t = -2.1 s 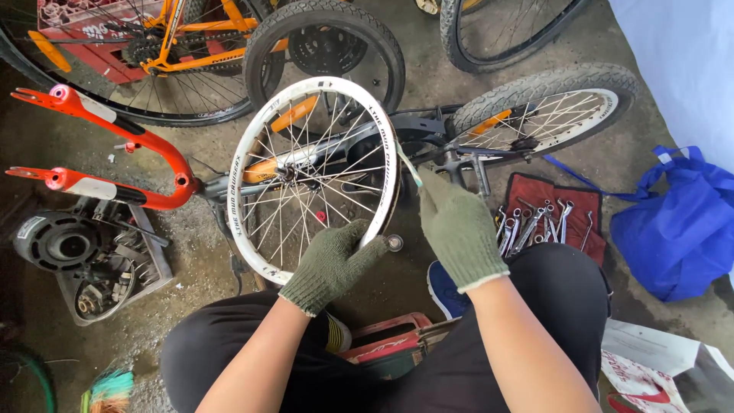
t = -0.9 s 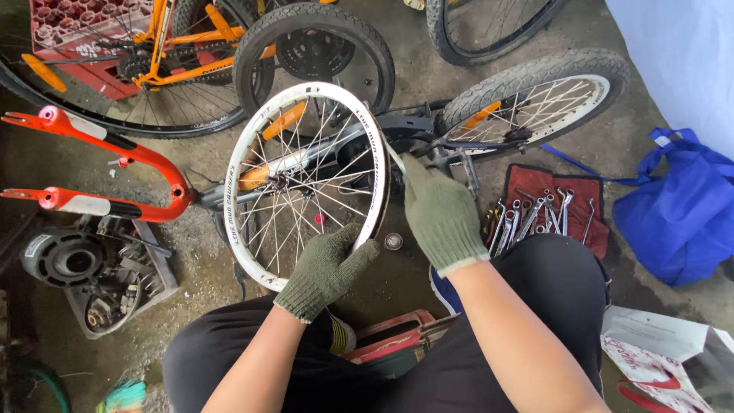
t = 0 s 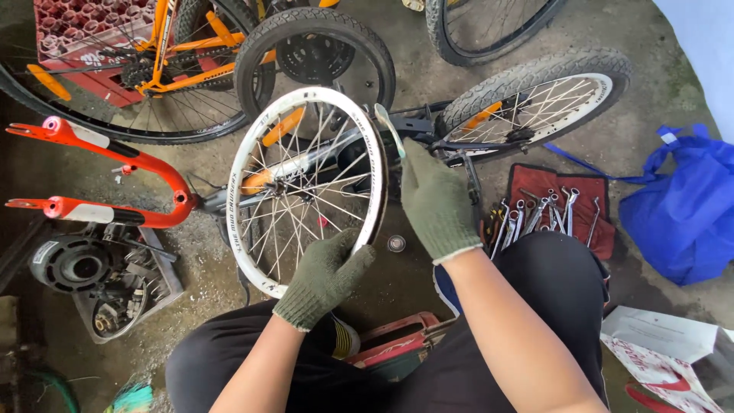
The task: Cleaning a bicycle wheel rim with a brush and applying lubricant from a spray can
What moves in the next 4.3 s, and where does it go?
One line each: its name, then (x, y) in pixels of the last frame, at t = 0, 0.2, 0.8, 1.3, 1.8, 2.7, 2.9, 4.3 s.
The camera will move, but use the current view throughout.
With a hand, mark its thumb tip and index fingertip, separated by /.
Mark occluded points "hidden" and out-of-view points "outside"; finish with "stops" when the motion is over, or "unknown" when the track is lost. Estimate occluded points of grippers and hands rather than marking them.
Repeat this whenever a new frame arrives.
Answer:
white spoked bicycle wheel without tire: (306, 190) (302, 184) (300, 183) (301, 188) (307, 195) (268, 173) (272, 173) (284, 195)
white and teal toothbrush: (397, 140) (386, 154) (382, 157) (384, 198) (381, 147) (387, 171) (384, 187) (353, 167)
left hand: (370, 254)/(366, 251) (362, 253)/(359, 255) (344, 265)/(354, 261) (330, 270)/(345, 259) (349, 283)/(355, 265) (277, 255)/(305, 261) (274, 257)/(313, 253) (368, 242)/(360, 232)
right hand: (402, 164)/(398, 139) (397, 179)/(397, 158) (384, 175)/(388, 163) (400, 226)/(392, 197) (384, 169)/(391, 151) (400, 211)/(380, 183) (402, 205)/(384, 196) (366, 198)/(360, 170)

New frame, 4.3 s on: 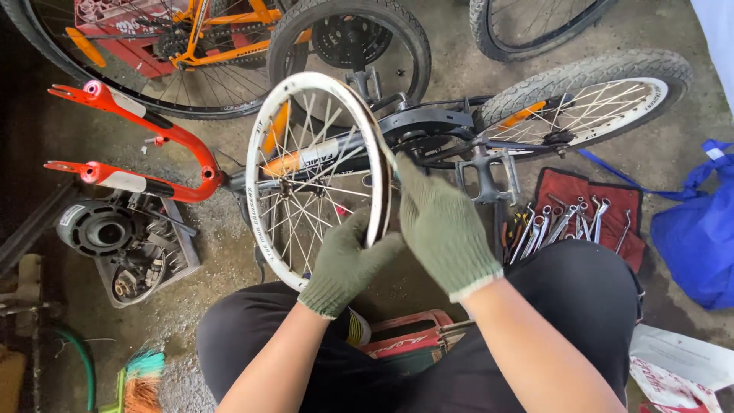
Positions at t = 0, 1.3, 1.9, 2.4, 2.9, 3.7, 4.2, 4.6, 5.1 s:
white and teal toothbrush: (390, 158) (417, 167) (411, 169) (397, 130) (408, 157) (409, 159) (413, 206) (410, 177) (411, 178)
left hand: (400, 236)/(390, 225) (392, 239)/(385, 243) (395, 241)/(381, 240) (408, 250)/(373, 249) (409, 248)/(377, 248) (404, 244)/(378, 249) (401, 240)/(378, 248) stops
right hand: (401, 191)/(396, 162) (425, 193)/(420, 162) (415, 191)/(420, 165) (405, 150)/(398, 118) (416, 175)/(400, 134) (417, 180)/(403, 143) (413, 232)/(411, 197) (412, 193)/(403, 153) (413, 190)/(411, 158)

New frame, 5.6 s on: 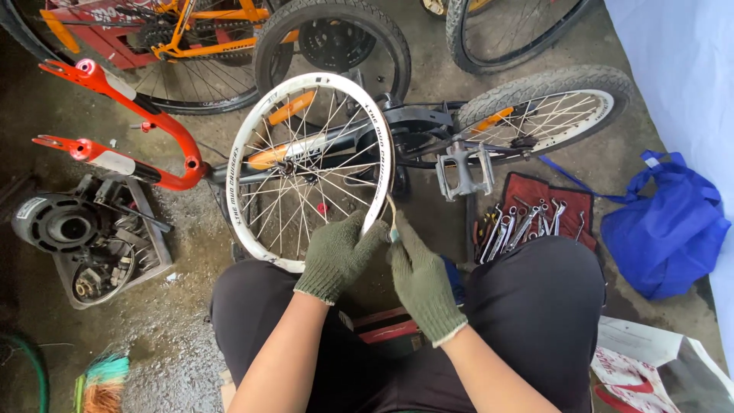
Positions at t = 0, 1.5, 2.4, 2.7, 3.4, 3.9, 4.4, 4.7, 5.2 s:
white and teal toothbrush: (393, 225) (400, 187) (401, 150) (400, 190) (402, 184) (394, 135) (400, 192) (400, 157) (402, 182)
right hand: (395, 254)/(396, 216) (406, 217)/(402, 184) (405, 175)/(398, 145) (410, 228)/(400, 185) (412, 215)/(401, 178) (403, 157)/(391, 124) (395, 225)/(409, 222) (403, 179)/(390, 141) (403, 204)/(397, 174)

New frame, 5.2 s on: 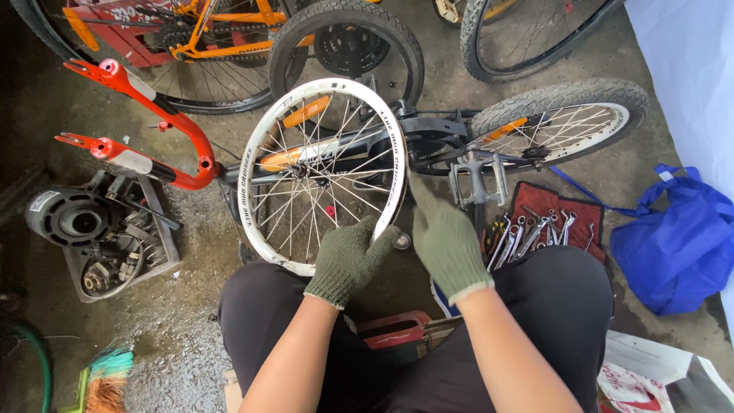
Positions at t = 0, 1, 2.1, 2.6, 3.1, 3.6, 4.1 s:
white and teal toothbrush: (412, 186) (409, 164) (408, 147) (403, 130) (406, 136) (414, 183) (410, 187)
right hand: (412, 209)/(406, 178) (417, 187)/(401, 148) (417, 165)/(397, 123) (407, 137)/(386, 118) (411, 144)/(390, 117) (419, 199)/(409, 163) (418, 218)/(410, 188)

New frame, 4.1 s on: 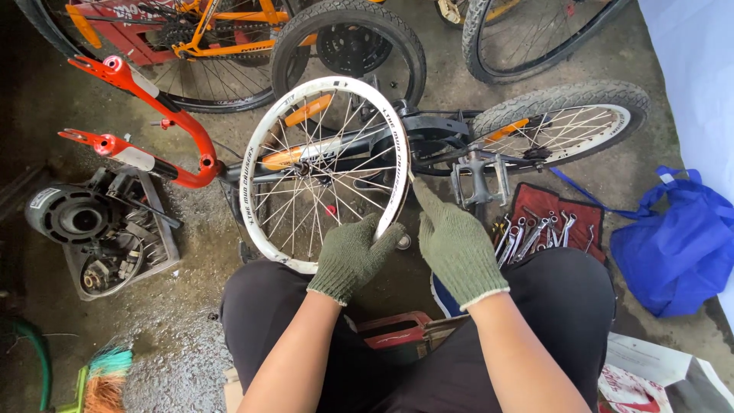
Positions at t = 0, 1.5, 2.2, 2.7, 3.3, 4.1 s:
white and teal toothbrush: (414, 186) (414, 187) (418, 196) (414, 174) (420, 211) (419, 176)
right hand: (422, 217)/(414, 187) (420, 206)/(411, 161) (417, 214)/(411, 174) (418, 188)/(403, 147) (418, 230)/(411, 199) (419, 192)/(410, 153)

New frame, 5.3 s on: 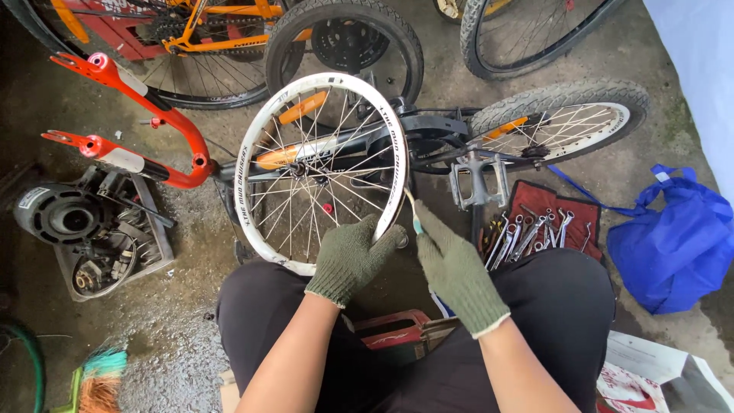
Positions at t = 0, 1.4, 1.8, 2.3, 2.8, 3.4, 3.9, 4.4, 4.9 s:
white and teal toothbrush: (415, 218) (409, 144) (417, 184) (411, 171) (416, 222) (411, 179) (410, 160) (412, 173) (414, 185)
right hand: (416, 245)/(414, 206) (410, 157)/(398, 126) (426, 203)/(412, 167) (414, 183)/(414, 150) (425, 247)/(418, 209) (410, 199)/(413, 173) (417, 186)/(407, 146) (420, 206)/(415, 174) (428, 214)/(437, 183)

